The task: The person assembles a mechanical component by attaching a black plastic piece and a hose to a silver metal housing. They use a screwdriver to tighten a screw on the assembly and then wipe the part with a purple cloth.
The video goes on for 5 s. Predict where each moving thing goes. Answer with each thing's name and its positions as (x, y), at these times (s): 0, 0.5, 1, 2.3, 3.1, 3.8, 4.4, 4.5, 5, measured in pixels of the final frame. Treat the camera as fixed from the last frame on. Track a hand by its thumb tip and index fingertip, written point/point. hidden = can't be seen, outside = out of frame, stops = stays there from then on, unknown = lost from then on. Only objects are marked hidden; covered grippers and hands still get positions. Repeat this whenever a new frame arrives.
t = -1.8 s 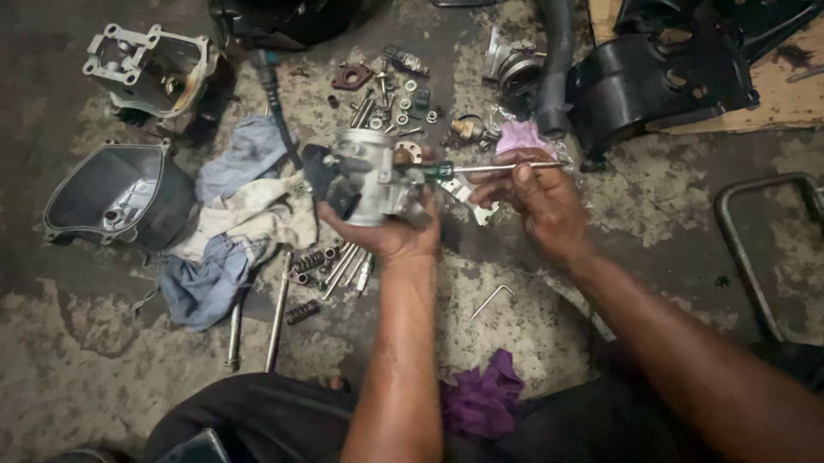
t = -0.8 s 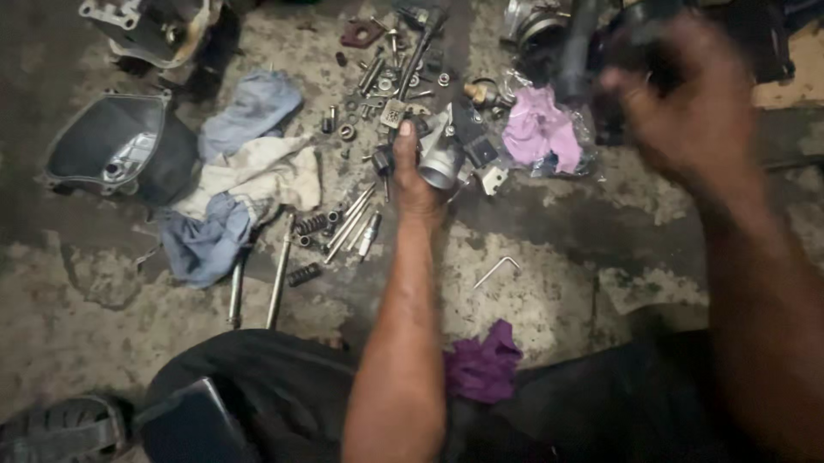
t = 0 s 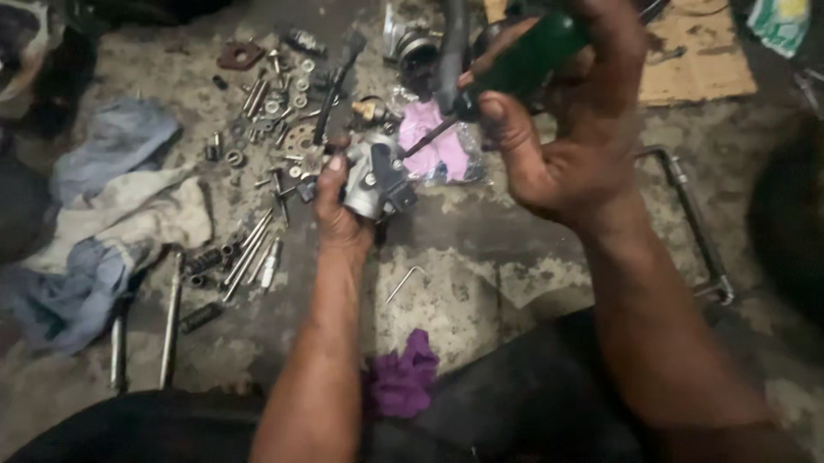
silver throttle body with black sensor and hose: (375, 177) (373, 175) (379, 175) (374, 185) (367, 195) (365, 192) stops
green-handled screwdriver: (479, 98) (462, 113) (464, 115) (469, 92) (435, 121) (428, 120) (432, 114) (432, 117) (440, 128)
left hand: (333, 162)/(351, 139) (335, 161)/(346, 140) (342, 161)/(350, 140) (335, 167)/(349, 150) (333, 176)/(344, 160) stops
right hand: (479, 98)/outside (484, 106)/(558, 12) (475, 119)/(535, 29) (483, 131)/(504, 12) (444, 120)/(446, 40) (447, 120)/(459, 34) (428, 130)/(457, 29) (435, 120)/(457, 38) (430, 126)/(442, 42)

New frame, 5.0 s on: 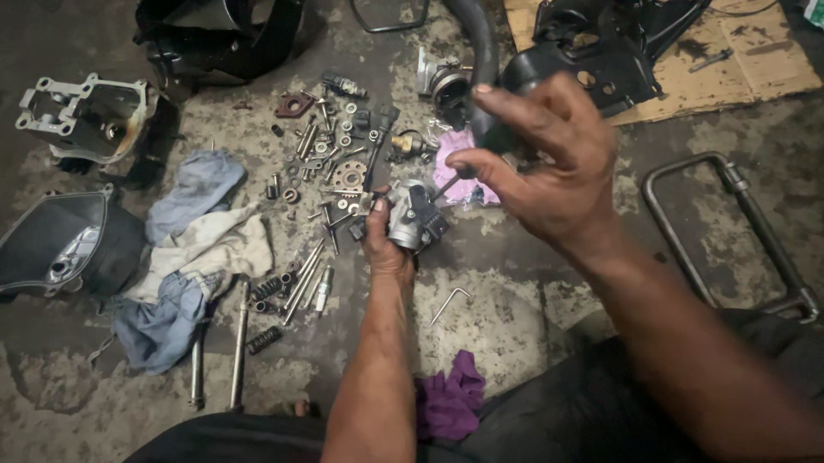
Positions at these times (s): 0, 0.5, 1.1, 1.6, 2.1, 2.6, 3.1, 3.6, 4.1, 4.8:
green-handled screwdriver: (471, 165) (474, 160) (464, 163) (468, 143) (485, 150) (481, 153) (501, 133) (489, 144) (475, 153) (472, 164)
right hand: (463, 162)/(470, 90) (457, 167)/(476, 96) (465, 161)/(469, 95) (467, 160)/(476, 79) (479, 146)/(499, 79) (482, 145)/(505, 85) (516, 110)/(571, 41) (499, 131)/(543, 71) (485, 147)/(515, 85) (475, 158)/(485, 93)

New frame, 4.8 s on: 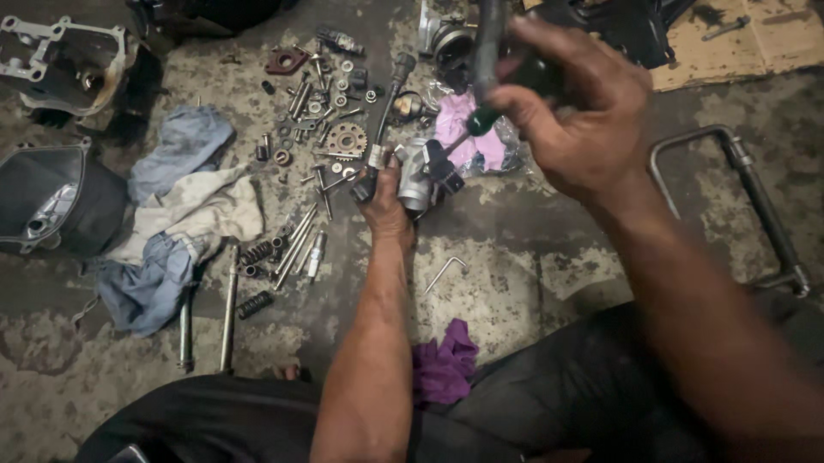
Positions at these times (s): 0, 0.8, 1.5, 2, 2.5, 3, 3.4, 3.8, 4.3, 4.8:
right hand: (487, 112)/(501, 38) (497, 100)/(516, 24) (506, 104)/(521, 27) (509, 92)/(531, 8) (496, 99)/(522, 3) (494, 91)/(499, 13) (478, 109)/(497, 21) (499, 97)/(502, 27) (497, 102)/(503, 19) (490, 108)/(510, 28)

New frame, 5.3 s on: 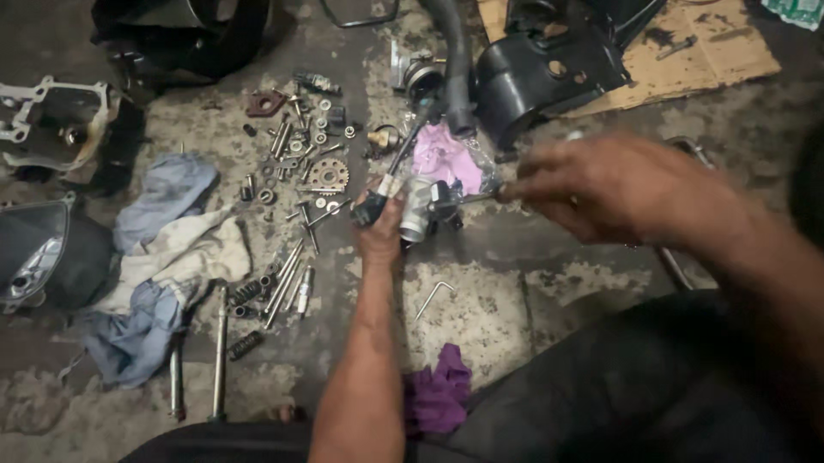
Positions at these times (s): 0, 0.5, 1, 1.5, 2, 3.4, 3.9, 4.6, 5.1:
silver throttle body with black sensor and hose: (417, 208) (419, 214) (427, 213) (423, 214) (426, 215) (412, 216) (418, 218) (418, 224) (421, 230)
green-handled screwdriver: (505, 193) (504, 212) (518, 208) (501, 213) (506, 210) (501, 210) (507, 217) (531, 230) (527, 236)
left hand: (397, 197)/(387, 182) (408, 202)/(393, 182) (412, 201)/(399, 182) (413, 201)/(399, 181) (412, 200)/(398, 179) (386, 199)/(386, 181) (393, 203)/(389, 181) (396, 201)/(395, 180) (400, 206)/(400, 187)
right hand: (536, 201)/(498, 186) (548, 227)/(502, 213) (509, 213)/(490, 196) (541, 227)/(493, 204) (511, 225)/(489, 204) (530, 221)/(513, 201) (550, 224)/(499, 207) (573, 245)/(508, 237) (533, 261)/(509, 233)

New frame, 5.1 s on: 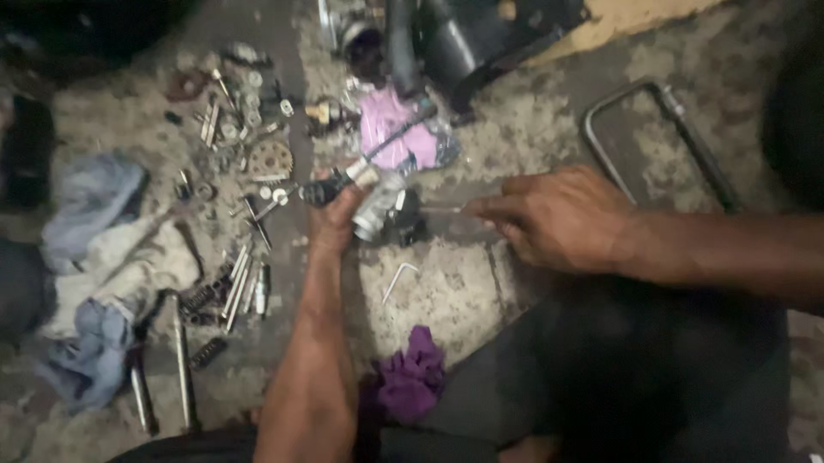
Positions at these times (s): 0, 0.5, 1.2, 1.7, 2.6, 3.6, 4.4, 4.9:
silver throttle body with black sensor and hose: (382, 207) (263, 153) (272, 141) (313, 162) (355, 138) (293, 139) (328, 132) (358, 128)
green-handled screwdriver: (482, 210) (515, 169) stops
dark purple cloth: (411, 376) (392, 387) (413, 230) (423, 94) (400, 72) (418, 173) (436, 145) (423, 205)
left hand: (355, 184)/(354, 162) (209, 157)/(227, 126) (217, 145)/(236, 124) (263, 161)/(278, 142) (336, 127)/(325, 142) (251, 144)/(287, 127) (316, 121)/(296, 135) (391, 130)/(340, 127)
right hand: (498, 231)/(470, 203) (411, 399)/(409, 369) (396, 217)/(397, 198) (430, 70)/(402, 66) (412, 107)/(437, 45) (429, 159)/(418, 166) (422, 145)/(440, 136) (421, 202)/(405, 173)

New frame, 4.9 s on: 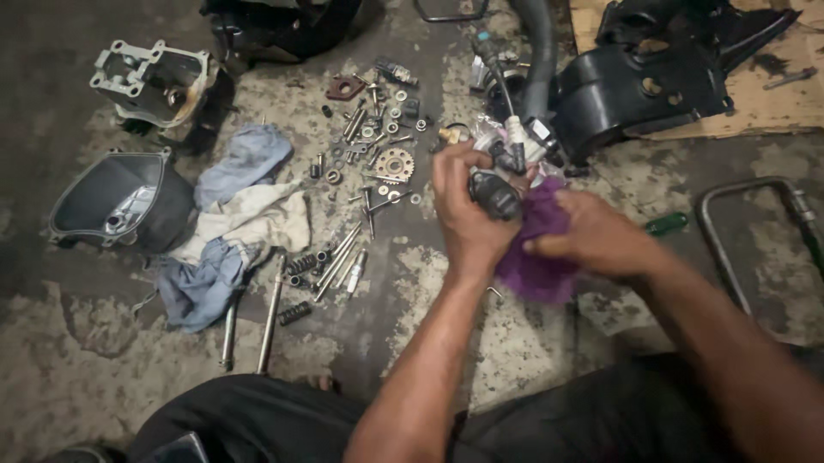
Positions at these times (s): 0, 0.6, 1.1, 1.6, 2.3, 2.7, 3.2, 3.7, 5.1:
silver throttle body with black sensor and hose: (507, 167) (488, 156) (438, 151) (632, 174) (803, 224) (775, 220) stops
dark purple cloth: (538, 247) (524, 225) (506, 322) (517, 338) (562, 255) (509, 212) (529, 181) (446, 174) (460, 161)
left hand: (528, 176)/(487, 163) (512, 166)/(468, 156) (406, 151)/(414, 158) (596, 237)/(573, 172) (513, 229)/(518, 224) (536, 205)/(509, 165) (533, 179)/(517, 156) (462, 167)/(450, 159) (468, 156)/(484, 162)
right hand: (531, 244)/(520, 216) (520, 212)/(503, 205) (531, 336)/(521, 304) (622, 141)/(621, 153) (706, 133)/(722, 125) (569, 145)/(467, 189) (535, 168)/(537, 139) (481, 236)/(487, 161) (464, 222)/(463, 215)

